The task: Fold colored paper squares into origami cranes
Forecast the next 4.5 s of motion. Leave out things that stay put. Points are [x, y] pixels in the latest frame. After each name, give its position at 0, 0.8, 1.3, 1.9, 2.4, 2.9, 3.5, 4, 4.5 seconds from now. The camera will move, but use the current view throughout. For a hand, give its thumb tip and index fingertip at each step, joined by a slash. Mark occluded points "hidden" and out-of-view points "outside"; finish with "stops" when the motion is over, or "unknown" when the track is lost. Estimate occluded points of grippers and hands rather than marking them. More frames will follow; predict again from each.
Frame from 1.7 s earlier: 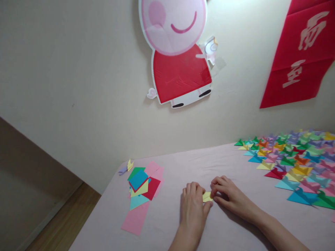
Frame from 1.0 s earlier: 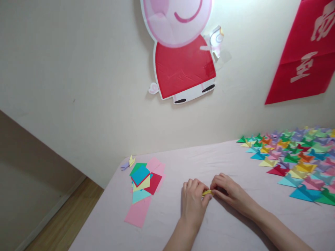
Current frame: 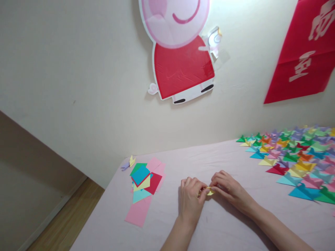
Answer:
pale yellow origami crane: [209, 192] [206, 187] [209, 190] [204, 183] stops
left hand: [209, 189]/[208, 191] [201, 184]/[203, 188] [208, 187]/[207, 190] [203, 181]/[204, 186] [206, 184]/[207, 188] stops
right hand: [210, 186]/[212, 192] [217, 176]/[217, 182] [209, 182]/[209, 185] [207, 180]/[207, 183] [206, 182]/[206, 184] [207, 182]/[208, 186] stops

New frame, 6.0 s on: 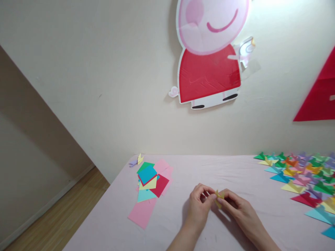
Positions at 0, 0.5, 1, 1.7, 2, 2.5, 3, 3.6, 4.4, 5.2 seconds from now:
pale yellow origami crane: [219, 199] [218, 199] [221, 200] [220, 199] [221, 199] [225, 200] [222, 199] [219, 192] [223, 190] [224, 195]
left hand: [214, 196]/[216, 196] [213, 195]/[214, 197] [216, 196]/[216, 198] [217, 196]/[217, 202] [222, 197]/[219, 204] [224, 200]/[222, 206] [219, 198]/[219, 206] [221, 197]/[215, 202] [216, 190]/[223, 204] [219, 200]/[219, 205]
right hand: [216, 197]/[220, 206] [217, 197]/[219, 206] [218, 195]/[224, 207] [220, 194]/[222, 201] [222, 193]/[225, 201] [223, 194]/[225, 201] [226, 189]/[221, 191] [224, 192]/[225, 199] [228, 190]/[222, 195] [225, 192]/[226, 198]

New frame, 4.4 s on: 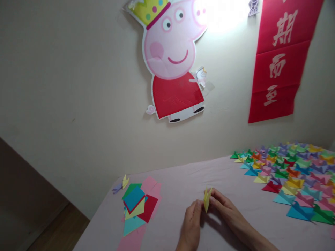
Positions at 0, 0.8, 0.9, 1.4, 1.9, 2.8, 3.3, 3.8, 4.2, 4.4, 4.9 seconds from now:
pale yellow origami crane: [207, 198] [209, 202] [209, 203] [209, 206] [206, 206] [205, 206] [209, 202] [212, 208] [215, 213] [209, 211] [204, 206]
left hand: [201, 200]/[210, 212] [207, 209]/[207, 215] [207, 210]/[207, 213] [203, 205]/[204, 205] [201, 203]/[203, 209] [203, 201]/[203, 209] [204, 205]/[205, 207] [203, 205]/[205, 208] [204, 207]/[206, 212] [202, 204]/[204, 210] [197, 200]/[199, 208]
right hand: [210, 196]/[207, 203] [208, 199]/[211, 206] [208, 200]/[212, 206] [205, 201]/[207, 206] [205, 204]/[207, 210] [205, 206]/[205, 210] [205, 202]/[207, 207] [206, 202]/[208, 208] [206, 203]/[210, 209] [204, 202]/[206, 207] [204, 203]/[205, 210]

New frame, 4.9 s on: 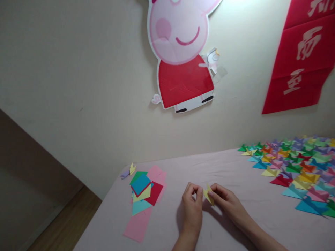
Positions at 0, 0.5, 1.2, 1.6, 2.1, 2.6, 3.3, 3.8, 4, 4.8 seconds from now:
pale yellow origami crane: [208, 195] [208, 193] [205, 192] [205, 194] [209, 193] [207, 192] [205, 186] [206, 189] [206, 189] [209, 196]
left hand: [201, 188]/[203, 196] [206, 191]/[205, 196] [204, 190]/[200, 195] [204, 189]/[201, 197] [213, 196]/[206, 199] [208, 192]/[207, 195] [206, 192]/[205, 193] [206, 192]/[198, 190] [207, 192]/[196, 187] [216, 201]/[209, 207]
right hand: [208, 191]/[209, 198] [209, 189]/[211, 197] [210, 194]/[208, 195] [210, 195]/[208, 198] [210, 190]/[213, 192] [211, 187]/[209, 186] [209, 192]/[211, 196] [209, 191]/[213, 187] [208, 191]/[209, 184] [209, 191]/[213, 200]

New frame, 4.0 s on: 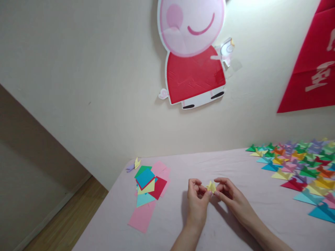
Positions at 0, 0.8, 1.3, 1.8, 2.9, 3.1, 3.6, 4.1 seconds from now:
pale yellow origami crane: [211, 188] [215, 194] [214, 195] [215, 191] [213, 188] [211, 189] [214, 190] [212, 187]
left hand: [212, 190]/[201, 185] [222, 200]/[214, 205] [220, 201]/[215, 207] [216, 195]/[215, 202] [216, 192]/[212, 198] [216, 192]/[211, 198] [216, 195]/[213, 201] [214, 191]/[213, 193]
right hand: [214, 189]/[214, 182] [215, 190]/[218, 198] [216, 188]/[217, 196] [219, 183]/[216, 187] [217, 186]/[219, 193] [219, 185]/[220, 192] [219, 187]/[220, 192] [219, 190]/[215, 193]

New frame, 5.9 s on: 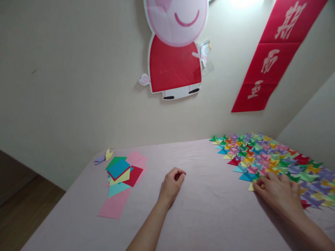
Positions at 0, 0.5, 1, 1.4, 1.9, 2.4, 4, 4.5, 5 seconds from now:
pink paper square: [111, 208] [111, 208] [111, 208] [111, 208] [111, 208] [111, 208] [114, 211] [127, 201] [141, 190]
left hand: [183, 175]/[186, 175] [183, 175]/[186, 176] [183, 175]/[185, 176] [178, 174]/[182, 173] [114, 174]/[117, 168] [119, 191]/[122, 177] [121, 216]/[120, 196] unknown
right hand: [256, 180]/[259, 189] [256, 181]/[260, 189] [258, 164]/[260, 162] [190, 181]/[187, 179] [185, 184]/[183, 183] stops

